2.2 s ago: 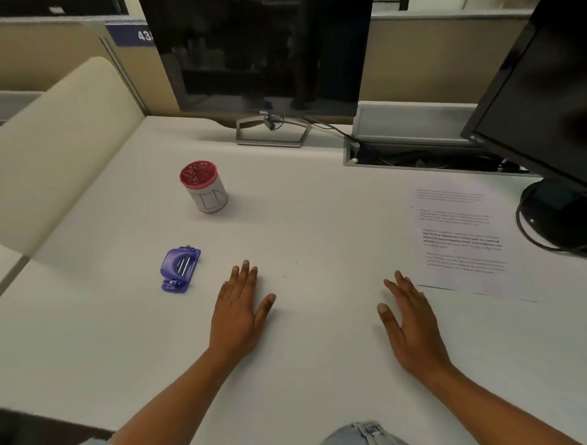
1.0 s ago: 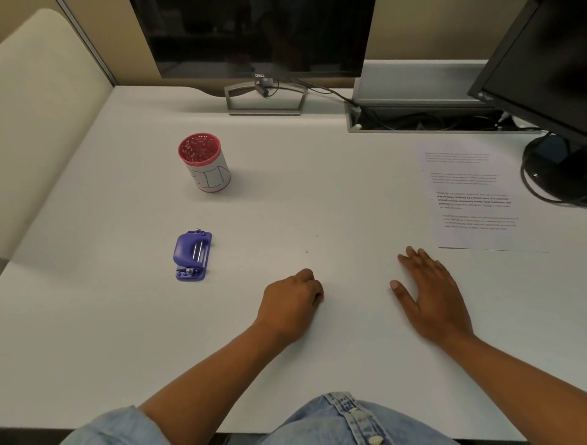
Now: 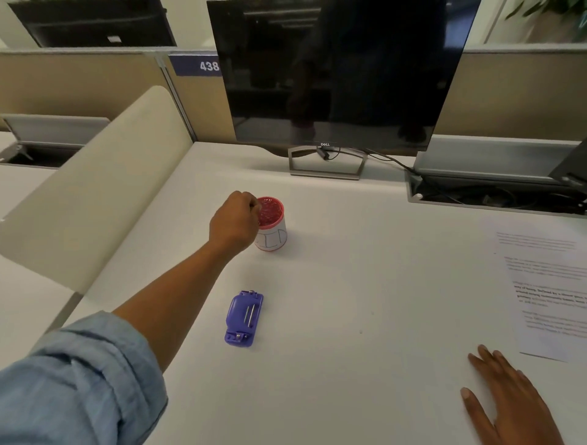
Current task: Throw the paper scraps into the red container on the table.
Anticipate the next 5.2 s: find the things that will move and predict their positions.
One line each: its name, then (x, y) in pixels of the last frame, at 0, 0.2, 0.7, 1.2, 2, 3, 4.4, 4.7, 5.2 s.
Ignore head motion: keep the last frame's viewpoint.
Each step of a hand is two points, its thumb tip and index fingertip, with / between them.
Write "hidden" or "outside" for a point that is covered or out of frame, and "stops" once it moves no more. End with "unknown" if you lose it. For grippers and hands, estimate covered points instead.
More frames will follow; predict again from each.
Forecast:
left hand: (255, 202)/(254, 204) (255, 204)/(257, 202) (328, 302)/(322, 299) (341, 357)/(332, 338) (340, 356)/(333, 338) (339, 357)/(333, 340) (355, 329)/(354, 330) (292, 250)/(295, 255) (253, 210)/(253, 205)
right hand: (462, 384)/(471, 367) (462, 384)/(471, 367) (434, 382)/(429, 362) (403, 388)/(399, 385) (401, 394)/(405, 398) (402, 379)/(400, 390) (393, 368)/(402, 364) (396, 368)/(403, 364) (388, 357)/(395, 352)

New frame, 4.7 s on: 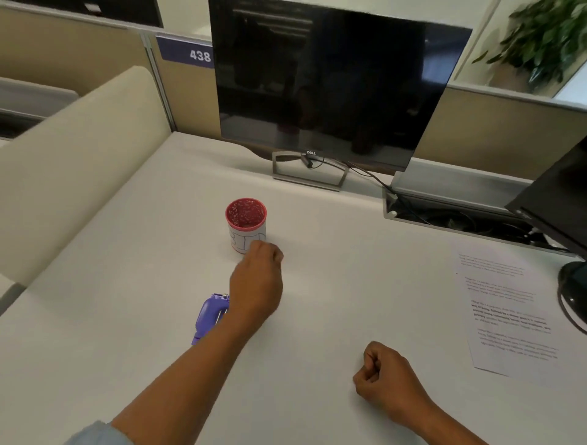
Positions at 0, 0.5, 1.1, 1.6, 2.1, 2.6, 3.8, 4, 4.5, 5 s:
left hand: (273, 255)/(276, 260) (236, 210)/(236, 205) (309, 337)/(299, 320) (315, 336)/(299, 319) (314, 332)/(298, 315) (314, 332)/(298, 316) (313, 331)/(297, 318) (314, 331)/(298, 316) (316, 334)/(299, 320) (321, 341)/(305, 321)
right hand: (365, 379)/(373, 375) (359, 368)/(366, 362) (273, 205)/(273, 205) (268, 209)/(257, 199) (266, 220)/(255, 206) (360, 315)/(352, 313) (349, 304)/(357, 314) (343, 272)/(346, 280) (257, 208)/(256, 211) (301, 232)/(296, 230)

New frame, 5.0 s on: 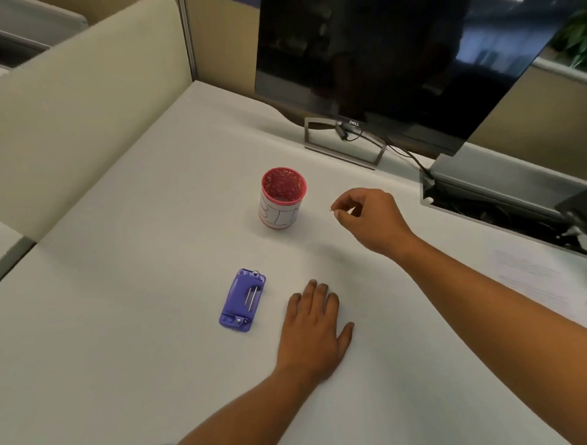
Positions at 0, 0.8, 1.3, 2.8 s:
left hand: (350, 323)/(331, 302) (295, 310)/(301, 278) (323, 306)/(311, 288) (335, 307)/(318, 296)
right hand: (338, 210)/(333, 207) (391, 327)/(387, 326) (373, 308)/(366, 307) (286, 174)/(277, 176)

